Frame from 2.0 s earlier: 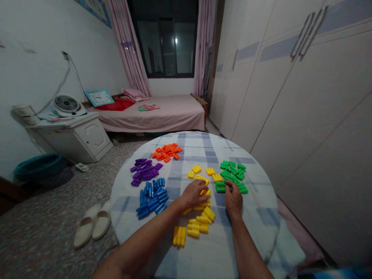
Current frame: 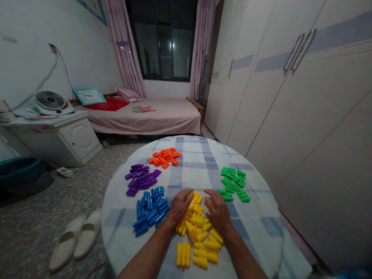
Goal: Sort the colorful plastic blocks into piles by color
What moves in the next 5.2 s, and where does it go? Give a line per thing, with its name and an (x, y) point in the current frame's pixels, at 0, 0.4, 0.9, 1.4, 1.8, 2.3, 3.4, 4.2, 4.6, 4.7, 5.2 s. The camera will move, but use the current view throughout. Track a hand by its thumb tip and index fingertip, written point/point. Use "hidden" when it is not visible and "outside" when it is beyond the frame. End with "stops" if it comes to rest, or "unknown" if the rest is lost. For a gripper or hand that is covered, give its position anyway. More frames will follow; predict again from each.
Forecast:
pile of yellow plastic blocks: (198, 226) (199, 230) (199, 230) (199, 230) (199, 230) (199, 230) (197, 198) (191, 196) (198, 191) stops
pile of green plastic blocks: (234, 184) (232, 182) (224, 176) stops
pile of blue plastic blocks: (151, 209) (151, 209) (151, 209) (151, 209) (151, 209) (151, 209) (151, 209) (160, 200) (177, 180) (178, 180) (177, 184)
left hand: (191, 194)/(194, 190) (191, 193)/(195, 193) (191, 194)/(195, 195) (191, 195)/(195, 195) (191, 196)/(194, 196) (191, 198)/(194, 196) (198, 210)/(202, 205) (167, 219)/(161, 196) (184, 194)/(180, 178) (185, 194)/(181, 178) (191, 219)/(197, 202)
right hand: (209, 197)/(206, 191) (220, 196)/(232, 186) (220, 183)/(222, 177) (220, 186)/(218, 181) (220, 187)/(216, 183) stops

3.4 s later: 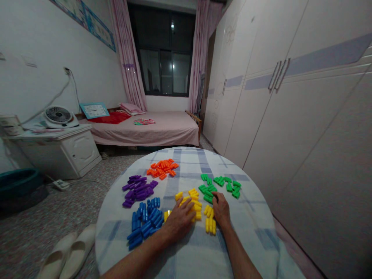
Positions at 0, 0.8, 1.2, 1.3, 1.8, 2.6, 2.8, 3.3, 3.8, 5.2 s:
pile of yellow plastic blocks: (192, 209) (187, 208) (193, 202) (194, 201) (193, 202) (191, 199) stops
pile of blue plastic blocks: (145, 222) (155, 212) (172, 191) (174, 191) (170, 193) stops
left hand: (193, 222)/(197, 216) (161, 233)/(157, 207) (179, 205)/(176, 190) (180, 206)/(177, 189) (185, 232)/(192, 214) (206, 233)/(209, 220) (213, 240)/(216, 230) (194, 211)/(197, 210) (191, 209)/(194, 209) (191, 210)/(194, 209)

